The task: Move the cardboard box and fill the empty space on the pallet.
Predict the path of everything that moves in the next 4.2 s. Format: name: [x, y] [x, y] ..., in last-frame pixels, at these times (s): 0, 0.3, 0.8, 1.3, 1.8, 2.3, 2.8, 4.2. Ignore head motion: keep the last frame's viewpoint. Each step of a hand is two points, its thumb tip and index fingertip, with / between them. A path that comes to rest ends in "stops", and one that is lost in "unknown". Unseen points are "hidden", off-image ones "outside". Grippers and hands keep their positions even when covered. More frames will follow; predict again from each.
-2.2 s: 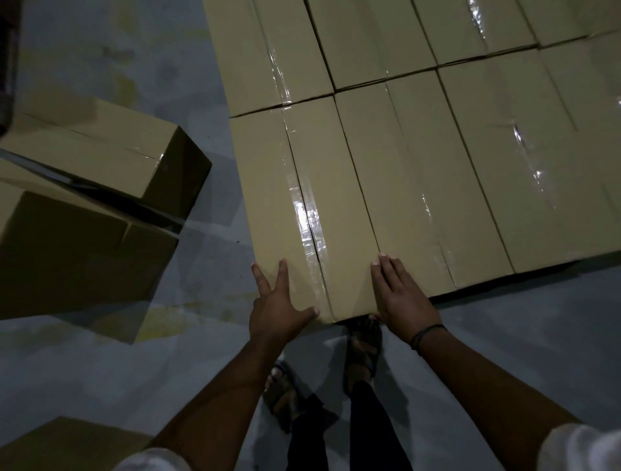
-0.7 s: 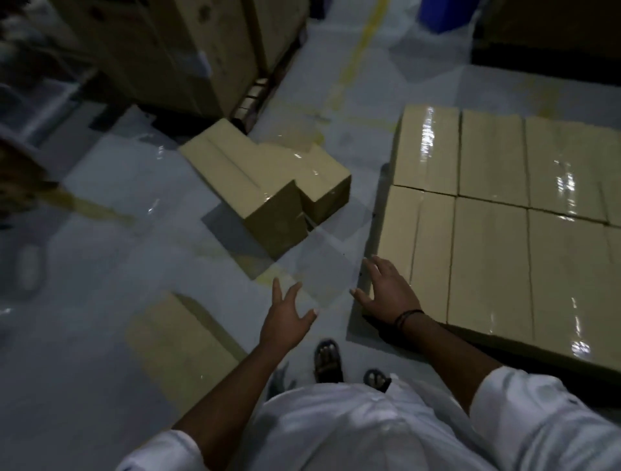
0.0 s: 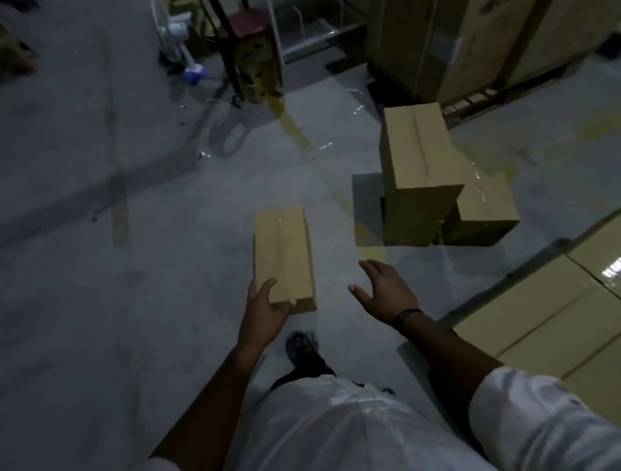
taped brown cardboard box: [283, 257] [283, 257] [283, 257] [283, 257] [283, 257] [285, 256] [294, 221] [549, 229]
left hand: [295, 300]/[277, 278] [273, 282]/[256, 264] [238, 247]/[230, 232] [252, 233]/[244, 228] [273, 245]/[264, 241] [273, 247]/[263, 236] [270, 202]/[266, 182] [561, 196]/[572, 162]
right hand: [351, 284]/[363, 260] [309, 262]/[320, 241] [267, 231]/[282, 219] [279, 218]/[289, 212] [285, 247]/[295, 236] [274, 244]/[288, 234] [275, 193]/[299, 186] [579, 190]/outside

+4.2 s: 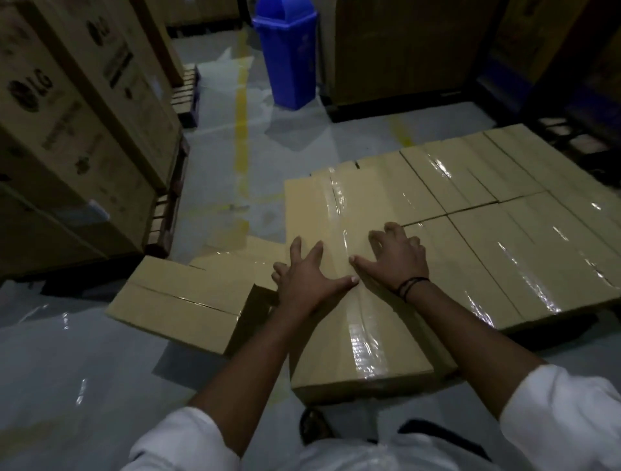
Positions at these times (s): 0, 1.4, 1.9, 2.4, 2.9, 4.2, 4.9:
taped brown cardboard box: [351, 272] [354, 164] [349, 164] [349, 159] [347, 151] [349, 160] [350, 164]
left hand: [358, 277]/[319, 243] [361, 148]/[337, 140] [352, 157]/[336, 149] [346, 168]/[331, 158] [345, 181]/[330, 170] [338, 152]/[327, 145] [345, 155]/[328, 151]
right hand: [353, 259]/[372, 237] [358, 144]/[366, 137] [355, 154]/[361, 145] [358, 165]/[366, 155] [361, 181]/[369, 169] [346, 151]/[361, 137] [348, 155]/[362, 140]

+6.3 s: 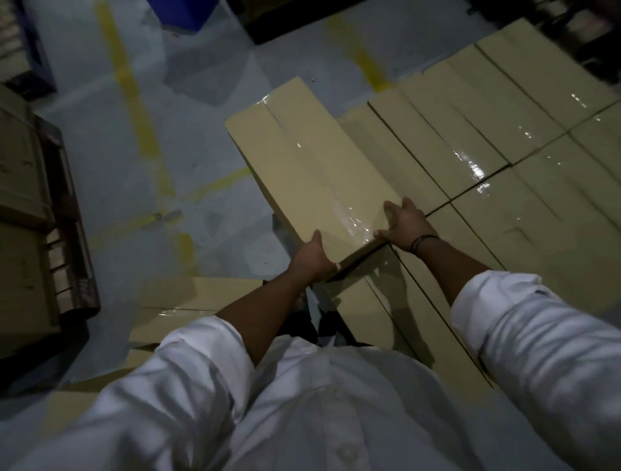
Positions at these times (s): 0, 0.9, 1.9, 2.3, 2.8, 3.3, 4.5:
taped brown cardboard box: [78, 403] [78, 403] [78, 403] [78, 403] [78, 403] [78, 403] [131, 439]
left hand: [340, 266]/[315, 233] [327, 266]/[325, 255] [290, 298]/[281, 278] [164, 422]/[156, 397] outside outside [112, 469]/outside
right hand: [375, 236]/[387, 205] [383, 234]/[389, 217] [315, 283]/[313, 256] [197, 394]/[189, 357] outside [129, 462]/[114, 432] [113, 457]/[95, 420]

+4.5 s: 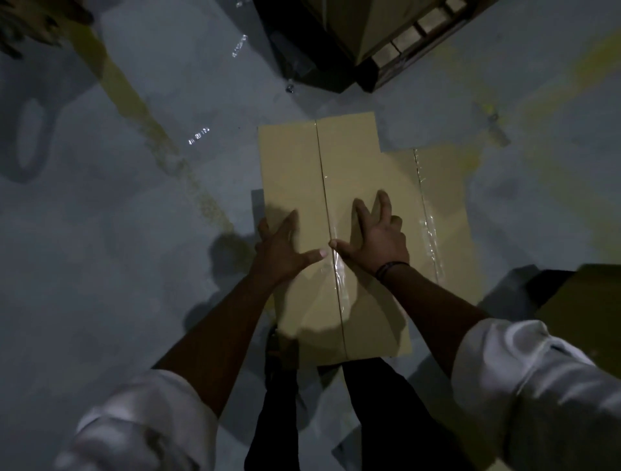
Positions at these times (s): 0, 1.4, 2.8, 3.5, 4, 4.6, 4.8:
taped brown cardboard box: [332, 238] hidden outside outside outside outside outside

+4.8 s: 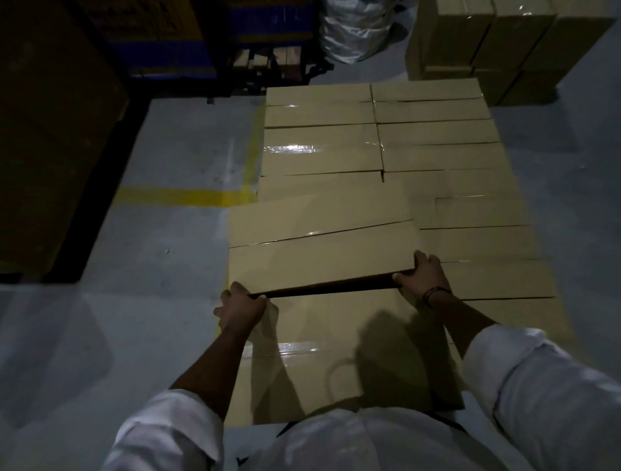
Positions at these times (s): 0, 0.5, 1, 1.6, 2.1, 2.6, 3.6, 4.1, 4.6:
left hand: [264, 298]/[244, 296] [260, 296]/[244, 297] [256, 299]/[244, 302] [254, 309]/[243, 304] [237, 326]/[217, 309] [229, 308]/[215, 295] [366, 302]/[355, 269] [416, 304]/[416, 275] [402, 313]/[411, 283]
right hand: [394, 276]/[417, 254] [398, 284]/[419, 267] [406, 292]/[427, 284] [359, 309]/[374, 279] [247, 337]/[243, 301] [240, 332]/[235, 299] [375, 293]/[386, 262] [440, 305]/[446, 288] [428, 302]/[436, 289]

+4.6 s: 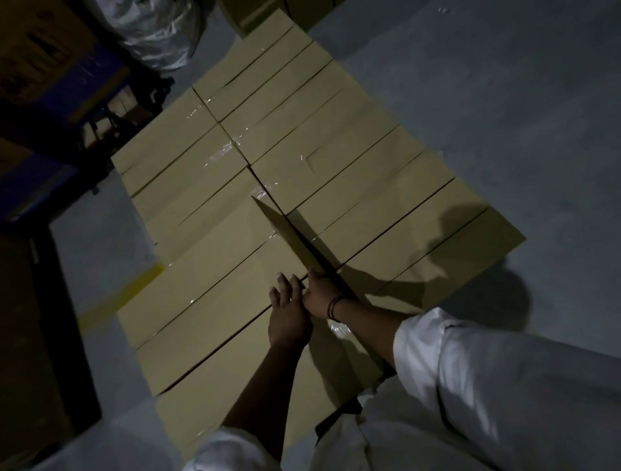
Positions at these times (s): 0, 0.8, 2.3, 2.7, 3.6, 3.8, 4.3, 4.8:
taped brown cardboard box: [213, 286] [213, 286] [207, 289] [205, 289] [207, 284] [207, 284] [205, 286] [201, 292]
left hand: [297, 311]/[292, 277] [284, 326]/[276, 295] [179, 401]/[162, 395] [169, 398]/[163, 393] [171, 393]/[168, 386] [165, 389]/[167, 386] [162, 387]/[165, 387] [152, 386]/[154, 390]
right hand: [307, 291]/[316, 267] [295, 311]/[291, 279] [282, 318]/[290, 280] [283, 300]/[297, 267] [293, 297]/[299, 269] [296, 291]/[301, 269] stops

